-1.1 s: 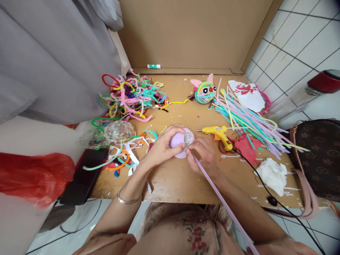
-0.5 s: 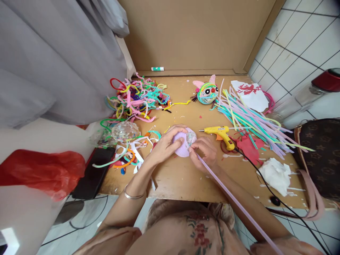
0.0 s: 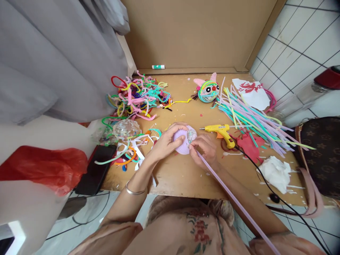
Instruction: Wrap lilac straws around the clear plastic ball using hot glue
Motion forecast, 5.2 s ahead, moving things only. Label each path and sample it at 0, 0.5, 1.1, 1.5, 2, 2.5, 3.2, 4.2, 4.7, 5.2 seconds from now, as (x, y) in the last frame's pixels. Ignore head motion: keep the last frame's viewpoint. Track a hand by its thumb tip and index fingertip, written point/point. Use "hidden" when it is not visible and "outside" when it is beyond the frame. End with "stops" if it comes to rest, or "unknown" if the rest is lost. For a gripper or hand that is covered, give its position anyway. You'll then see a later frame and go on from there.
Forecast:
long lilac pipe cleaner straw: (234, 199) (233, 198) (233, 199) (233, 199) (234, 199) (233, 199) (233, 199) (240, 199) (241, 197) (241, 196)
left hand: (185, 137)/(188, 131) (186, 138)/(188, 132) (186, 137)/(188, 133) (186, 137)/(186, 130) (186, 137)/(188, 133) (186, 138)/(190, 129) (186, 137)/(189, 133) (187, 144)/(190, 130) stops

